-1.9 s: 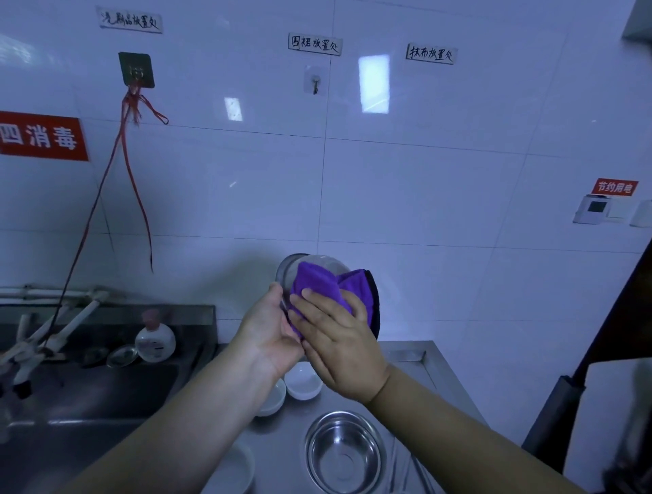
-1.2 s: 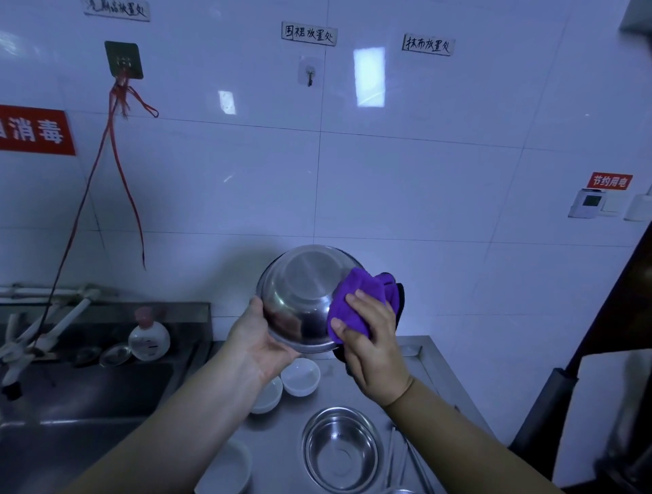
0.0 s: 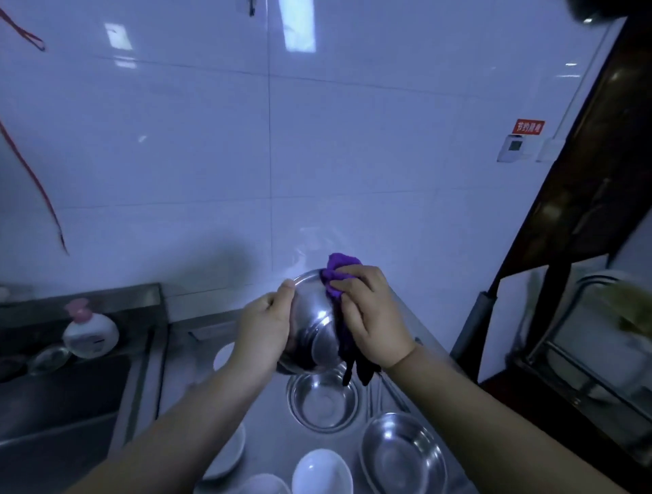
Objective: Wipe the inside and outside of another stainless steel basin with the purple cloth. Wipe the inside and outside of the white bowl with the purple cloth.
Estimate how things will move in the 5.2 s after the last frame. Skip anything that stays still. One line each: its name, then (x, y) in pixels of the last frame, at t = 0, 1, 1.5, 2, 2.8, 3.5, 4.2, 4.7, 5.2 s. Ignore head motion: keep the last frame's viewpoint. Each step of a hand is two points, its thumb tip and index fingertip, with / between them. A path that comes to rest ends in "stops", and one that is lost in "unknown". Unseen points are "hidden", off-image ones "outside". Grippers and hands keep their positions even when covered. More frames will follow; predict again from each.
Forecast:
stainless steel basin: (317, 321) (424, 429) (414, 440) (390, 441) stops
purple cloth with black backing: (346, 300) (482, 421) (462, 414) (437, 416) (399, 423) (324, 392) (277, 284) (292, 290) (320, 267)
white bowl: (322, 475) (322, 475) (322, 475) (322, 475) (304, 423) (267, 347) (254, 295) (278, 270) (287, 288)
left hand: (289, 277)/(291, 310) outside/(400, 492) outside (345, 475)/(349, 454) (274, 410)/(271, 413) (231, 349)/(241, 320) (234, 285)/(234, 296) (263, 259)/(266, 275) (272, 260)/(274, 273)
right hand: (345, 291)/(333, 286) (481, 389)/(475, 385) (458, 383)/(450, 384) (433, 384)/(425, 385) (399, 389)/(390, 389) (331, 354)/(319, 352) (273, 296)/(281, 281) (277, 279)/(255, 267) (314, 294)/(295, 293)

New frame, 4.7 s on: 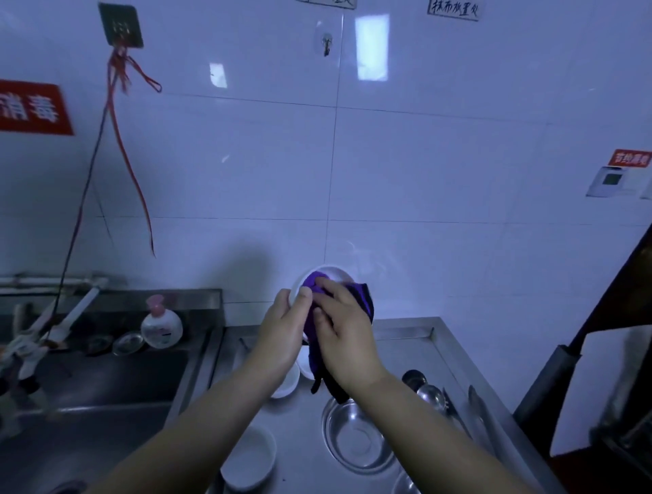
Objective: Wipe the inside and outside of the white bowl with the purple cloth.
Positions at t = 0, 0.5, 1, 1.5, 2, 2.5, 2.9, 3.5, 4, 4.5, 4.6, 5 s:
purple cloth with black backing: (334, 318) (365, 297) (346, 333) (358, 301) (347, 305) (335, 332) (335, 325) (342, 317) (361, 300) (355, 322) (354, 321) (353, 330)
white bowl: (323, 295) (333, 315) (340, 303) (330, 281) (321, 329) (327, 303) (307, 342) (323, 302) (330, 292) (330, 343) (330, 343) (340, 312)
left hand: (310, 283)/(312, 299) (318, 285)/(319, 298) (312, 284)/(323, 281) (314, 291)/(315, 266) (303, 312)/(327, 289) (303, 298)/(322, 274) (305, 322)/(324, 313) (299, 290)/(315, 261) (316, 305)/(312, 269) (318, 325)/(342, 297) (317, 328)/(340, 298) (310, 314)/(325, 278)
right hand: (320, 304)/(302, 290) (356, 325)/(338, 320) (320, 343)/(312, 331) (331, 312)/(317, 308) (343, 326)/(329, 328) (303, 337)/(296, 325) (318, 349)/(308, 351) (319, 329)/(306, 327) (332, 312)/(319, 309) (344, 348)/(329, 350) (343, 346)/(330, 348) (330, 349)/(317, 341)

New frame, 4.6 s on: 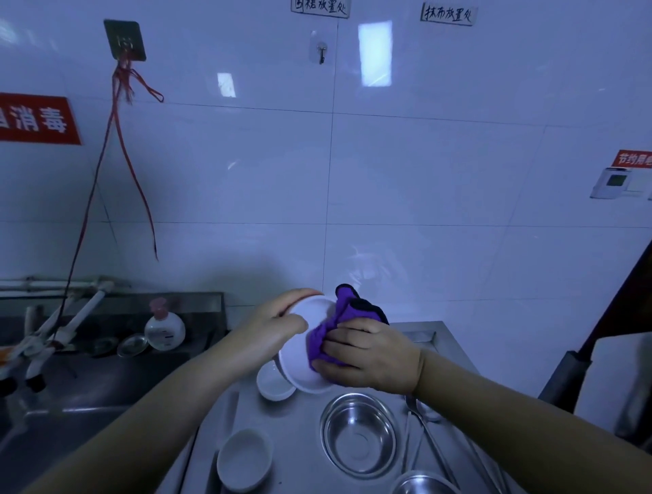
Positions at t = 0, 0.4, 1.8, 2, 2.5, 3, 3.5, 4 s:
purple cloth with black backing: (341, 322) (339, 331) (364, 318) (359, 310) (363, 322) (353, 296) (365, 307) (367, 300)
white bowl: (312, 342) (321, 313) (330, 317) (333, 317) (331, 318) (324, 289) (330, 307) (330, 287)
left hand: (302, 328)/(327, 299) (296, 315)/(311, 279) (317, 331)/(323, 323) (329, 325)/(338, 314) (321, 322)/(336, 307) (307, 289)/(318, 272) (318, 307)/(328, 291) (323, 282)/(319, 278)
right hand: (331, 347)/(317, 349) (316, 349)/(303, 341) (355, 302)/(364, 269) (359, 292)/(351, 268) (356, 274)/(340, 268) (347, 299)/(347, 266) (374, 285)/(365, 260) (359, 317)/(352, 290)

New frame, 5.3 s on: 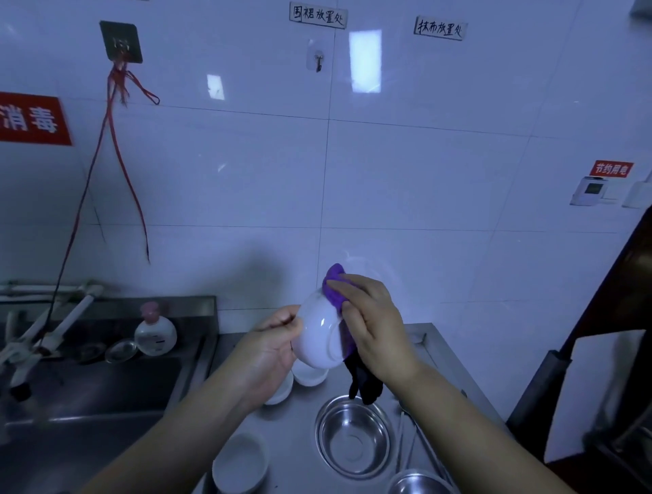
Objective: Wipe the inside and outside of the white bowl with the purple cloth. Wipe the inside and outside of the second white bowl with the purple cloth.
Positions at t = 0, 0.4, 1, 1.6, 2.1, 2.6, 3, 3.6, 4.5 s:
purple cloth with black backing: (347, 324) (346, 368) (512, 488) outside (487, 471) (400, 457) (368, 463) (348, 453) (293, 337)
white bowl: (320, 329) (328, 369) (402, 467) outside outside stops
white bowl: hidden outside outside outside outside outside outside (288, 430) (279, 374)
left hand: (305, 321)/(320, 312) (310, 358)/(323, 349) (398, 481)/(399, 485) outside outside outside outside (263, 426)/(263, 418) (268, 341)/(273, 354)
right hand: (350, 300)/(330, 282) (351, 335)/(333, 326) (519, 448)/(510, 433) (521, 454)/(508, 443) (480, 434)/(469, 424) (392, 419)/(383, 410) (365, 426)/(355, 414) (353, 417)/(340, 406) (284, 346)/(291, 336)

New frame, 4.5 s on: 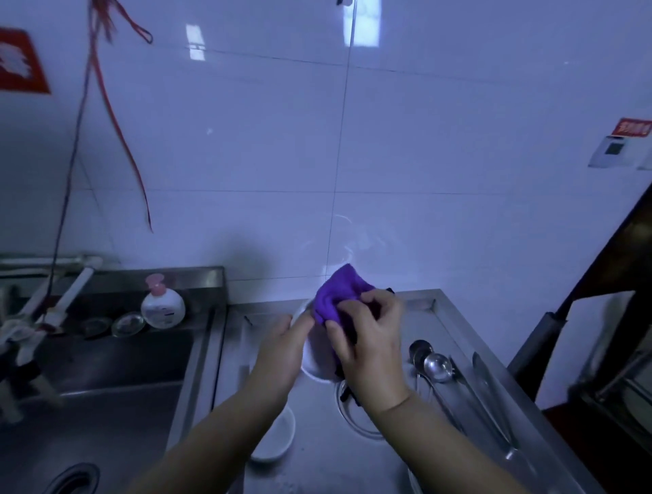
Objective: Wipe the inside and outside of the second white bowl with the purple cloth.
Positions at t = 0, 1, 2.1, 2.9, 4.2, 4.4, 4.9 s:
purple cloth with black backing: (341, 306) (334, 325) (326, 333) (342, 324) (352, 307) (339, 325) (333, 320)
white bowl: (321, 344) (313, 334) (321, 306) (331, 302) (325, 292) (321, 308) (304, 348)
left hand: (309, 311)/(313, 324) (308, 296)/(320, 292) (305, 277)/(316, 266) (310, 297)/(327, 264) (306, 315)/(303, 266) (293, 306)/(310, 269) (296, 326)/(333, 307)
right hand: (332, 316)/(339, 305) (311, 393)/(292, 354) (295, 360)/(279, 324) (312, 336)/(299, 320) (324, 317)/(310, 317) (314, 344)/(298, 333) (323, 343)/(319, 349)

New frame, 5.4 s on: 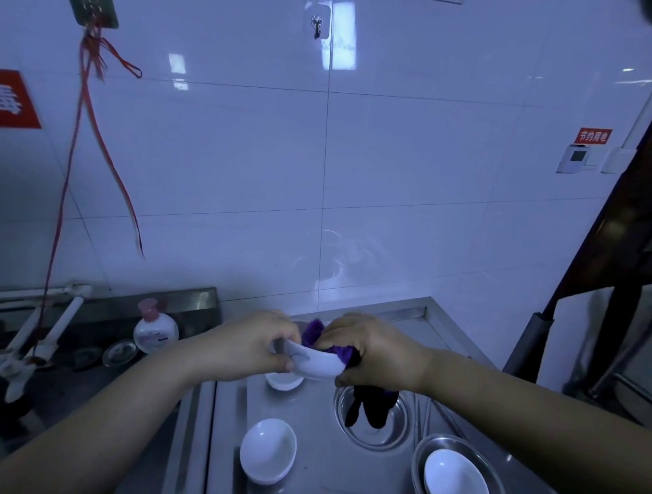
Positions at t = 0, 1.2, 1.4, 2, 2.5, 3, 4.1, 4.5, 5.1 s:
purple cloth with black backing: (354, 369) (357, 324) (350, 296) (345, 296) (343, 286) (323, 300) (358, 329) (329, 322) (413, 403)
white bowl: (314, 358) (333, 302) (315, 291) (307, 294) (306, 293) (300, 289) (318, 311) (315, 346) (372, 365)
left hand: (296, 364)/(291, 362) (318, 317)/(332, 300) (307, 302)/(316, 285) (284, 297)/(301, 284) (296, 307)/(308, 293) (291, 285)/(301, 278) (291, 307)/(304, 298) (303, 330)/(312, 322) (350, 360)/(364, 361)
right hand: (339, 379)/(316, 349) (356, 270)/(346, 275) (348, 280)/(352, 254) (353, 289)/(338, 274) (346, 271)/(335, 248) (324, 325)/(302, 307) (368, 303)/(348, 282) (335, 313)/(309, 305) (407, 365)/(387, 355)

